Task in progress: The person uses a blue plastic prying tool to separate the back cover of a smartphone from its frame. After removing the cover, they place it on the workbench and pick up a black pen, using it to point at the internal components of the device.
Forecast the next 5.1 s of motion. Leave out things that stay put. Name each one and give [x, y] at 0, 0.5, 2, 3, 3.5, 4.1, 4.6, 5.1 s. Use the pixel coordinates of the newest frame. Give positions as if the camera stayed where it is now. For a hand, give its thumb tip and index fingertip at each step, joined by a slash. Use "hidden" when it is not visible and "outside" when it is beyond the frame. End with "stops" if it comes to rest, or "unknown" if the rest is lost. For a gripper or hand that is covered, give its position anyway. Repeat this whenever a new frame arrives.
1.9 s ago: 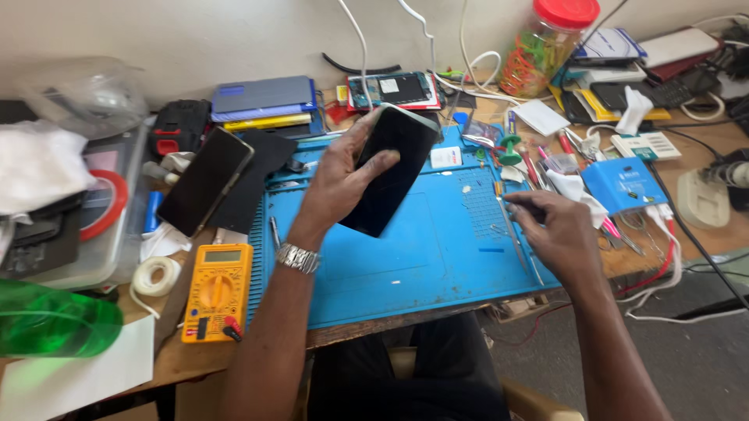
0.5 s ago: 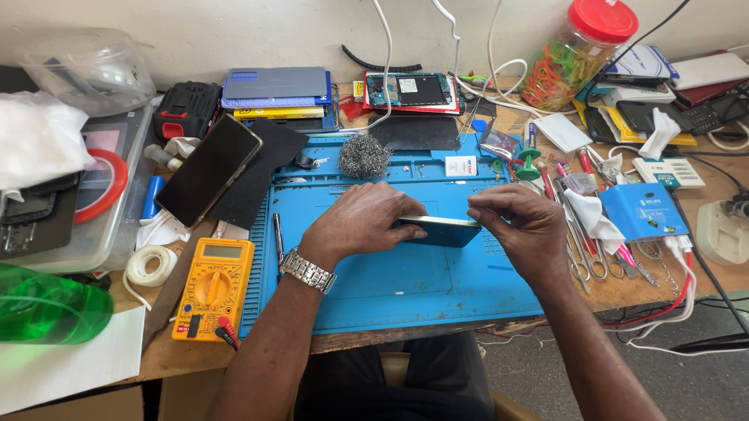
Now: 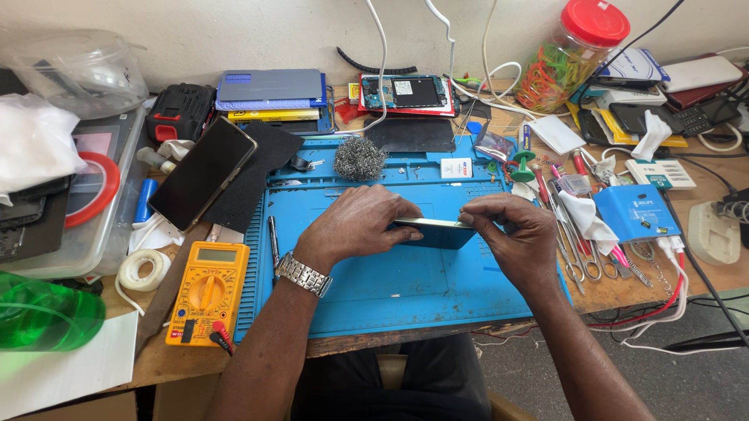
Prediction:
light green smartphone: [434, 233] [432, 232] [417, 180] [408, 175] [389, 175] [373, 175] [330, 162] [373, 186]
left hand: [416, 239]/[418, 224] [416, 240]/[417, 223] [425, 181]/[415, 153] [418, 179]/[396, 133] [377, 148]/[399, 149] [347, 147]/[386, 137] [294, 140]/[339, 116] [351, 157]/[374, 148]
right hand: [466, 219]/[467, 210] [463, 220]/[462, 214] [467, 223]/[462, 212] [478, 229]/[471, 220] [555, 201]/[551, 189] [535, 198]/[537, 189] [561, 171]/[559, 159] [465, 134]/[470, 122]

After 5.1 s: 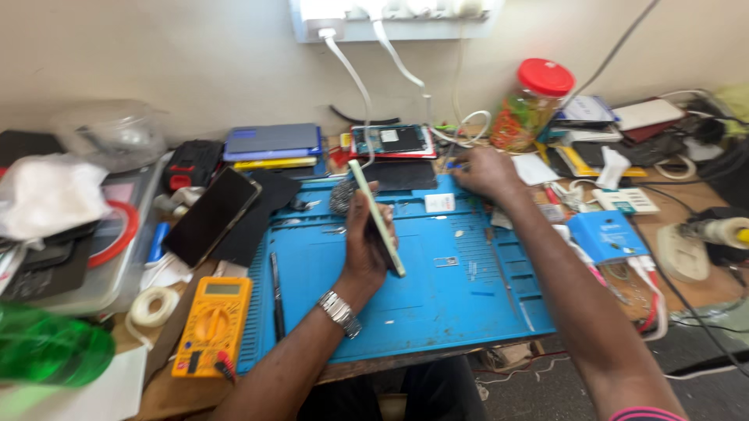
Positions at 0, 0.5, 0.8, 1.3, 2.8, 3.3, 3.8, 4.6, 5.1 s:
light green smartphone: [377, 219] [391, 212] [390, 214] [394, 213] [407, 223] [407, 223] [408, 224] [407, 225] [410, 230]
blue plastic prying pick: [453, 166] [459, 154] [459, 154] [458, 153] [448, 269] [450, 264] hidden hidden hidden
left hand: [357, 193]/[377, 185] [377, 186]/[385, 194] [379, 191]/[384, 189] [383, 189]/[387, 197] [430, 210]/[409, 198] [434, 212]/[408, 198] [438, 214]/[393, 194] [419, 207]/[375, 202] [419, 214]/[396, 204]
right hand: [459, 170]/[462, 159] [466, 159]/[477, 151] [462, 160]/[474, 153] [467, 161]/[470, 157] [451, 274]/[448, 274] [448, 272]/[449, 274] [448, 267]/[449, 275] [449, 258]/[450, 262] [448, 252]/[450, 258]

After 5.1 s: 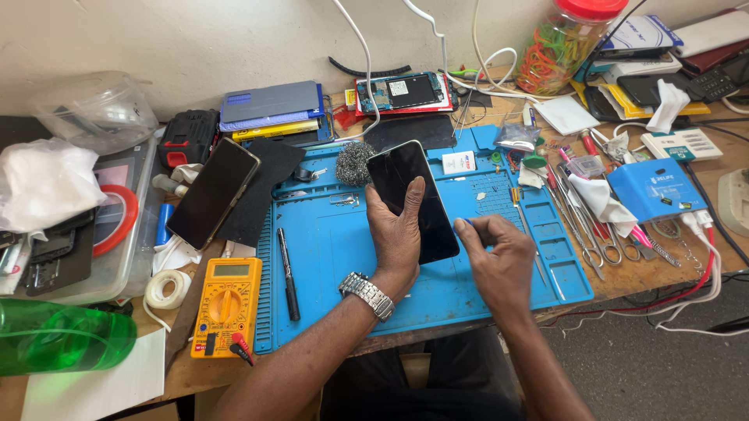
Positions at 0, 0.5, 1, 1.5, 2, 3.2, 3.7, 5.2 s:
left hand: [422, 183]/[399, 172] [420, 175]/[396, 162] [422, 175]/[379, 170] [419, 172]/[382, 156] [414, 177]/[393, 164] [421, 182]/[391, 169] [425, 180]/[386, 165] [425, 180]/[401, 167]
right hand: [459, 222]/[461, 228] [464, 235]/[461, 240] [463, 233]/[463, 238] [458, 229]/[459, 234] [452, 218]/[455, 228] [463, 236]/[465, 249] [463, 240]/[464, 251] [460, 231]/[468, 244]

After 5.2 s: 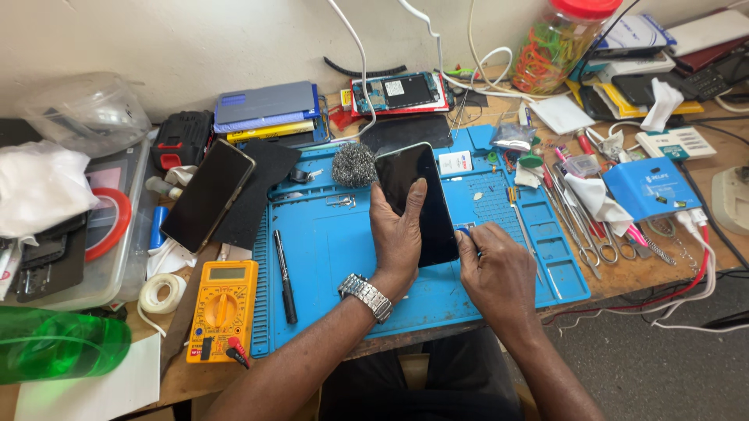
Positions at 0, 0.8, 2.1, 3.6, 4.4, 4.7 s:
light green smartphone: [418, 205] [425, 226] [449, 222] [414, 231] stops
blue plastic prying pick: [463, 233] [464, 166] [477, 192] [492, 222] [481, 223] [459, 218]
left hand: [424, 185]/[400, 172] [438, 207]/[421, 202] [462, 229]/[440, 205] [451, 244]/[442, 224] stops
right hand: [459, 235]/[467, 249] [458, 165]/[468, 183] [511, 206]/[491, 183] [491, 234]/[493, 223] [495, 233]/[489, 222] [488, 233]/[474, 219]

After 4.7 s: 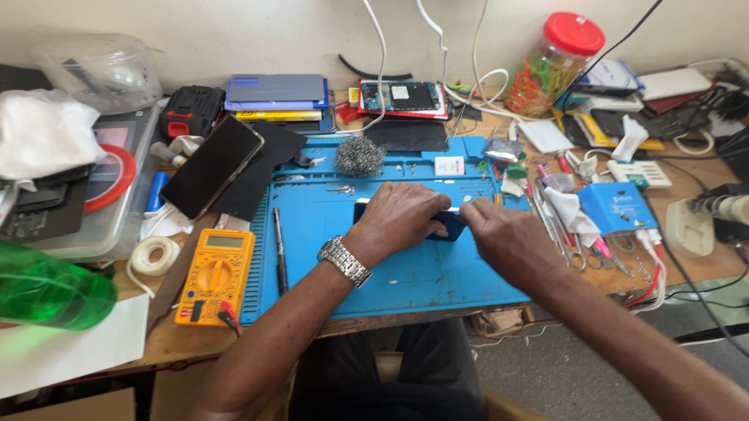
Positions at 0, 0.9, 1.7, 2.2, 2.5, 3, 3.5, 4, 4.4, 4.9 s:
light green smartphone: [410, 220] [394, 220] [394, 219] [395, 218] [398, 219] [417, 228] [420, 231] [432, 235] [429, 235] [447, 236]
blue plastic prying pick: [456, 210] [380, 212] [385, 173] [410, 201] [414, 201] [440, 203] [450, 207] [461, 203] [474, 209] [484, 216]
left hand: [445, 232]/[441, 210] [396, 229]/[390, 208] [386, 227]/[378, 209] [400, 222]/[394, 208] [406, 222]/[401, 205] [423, 229]/[413, 202] [428, 232]/[420, 207] [439, 241]/[440, 204] [453, 234]/[432, 210] [472, 239]/[454, 217]
right hand: [481, 226]/[470, 212] [402, 223]/[400, 217] [387, 193]/[385, 177] [411, 210]/[412, 199] [416, 212]/[420, 199] [439, 211]/[444, 203] [447, 212]/[451, 210] [462, 206]/[462, 200] [474, 218]/[474, 210] [511, 235]/[496, 216]

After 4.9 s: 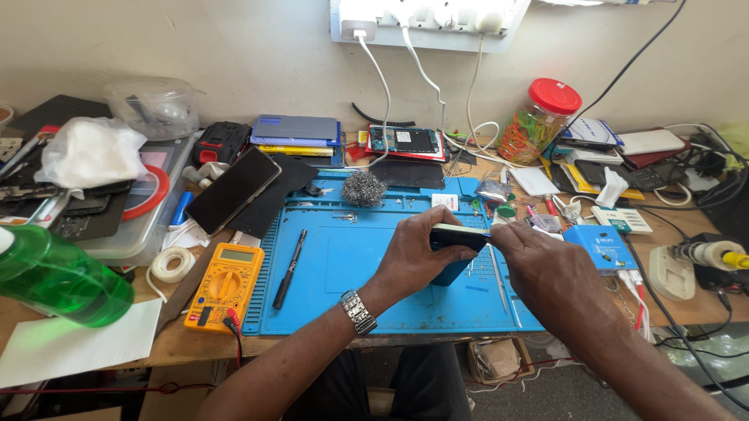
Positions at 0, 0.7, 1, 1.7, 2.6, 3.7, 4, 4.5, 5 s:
light green smartphone: [455, 251] [454, 258] [457, 258] [398, 244] [397, 261] [398, 262] [408, 241] [400, 239] [388, 241]
blue plastic prying pick: [488, 236] [456, 231] [456, 228] [464, 230] stops
left hand: [477, 255]/[461, 235] [477, 252]/[464, 230] [478, 255]/[461, 220] [351, 180]/[383, 196] [355, 278]/[367, 230] [356, 276]/[363, 237] [365, 228]/[360, 224] [367, 216]/[367, 218] [391, 262]/[383, 238]
right hand: [512, 254]/[499, 236] [478, 252]/[473, 234] [482, 240]/[474, 222] [418, 297]/[425, 265] [429, 299]/[424, 266] [431, 295]/[423, 259] [446, 250]/[439, 242] [428, 280]/[431, 223] [411, 286]/[415, 233]

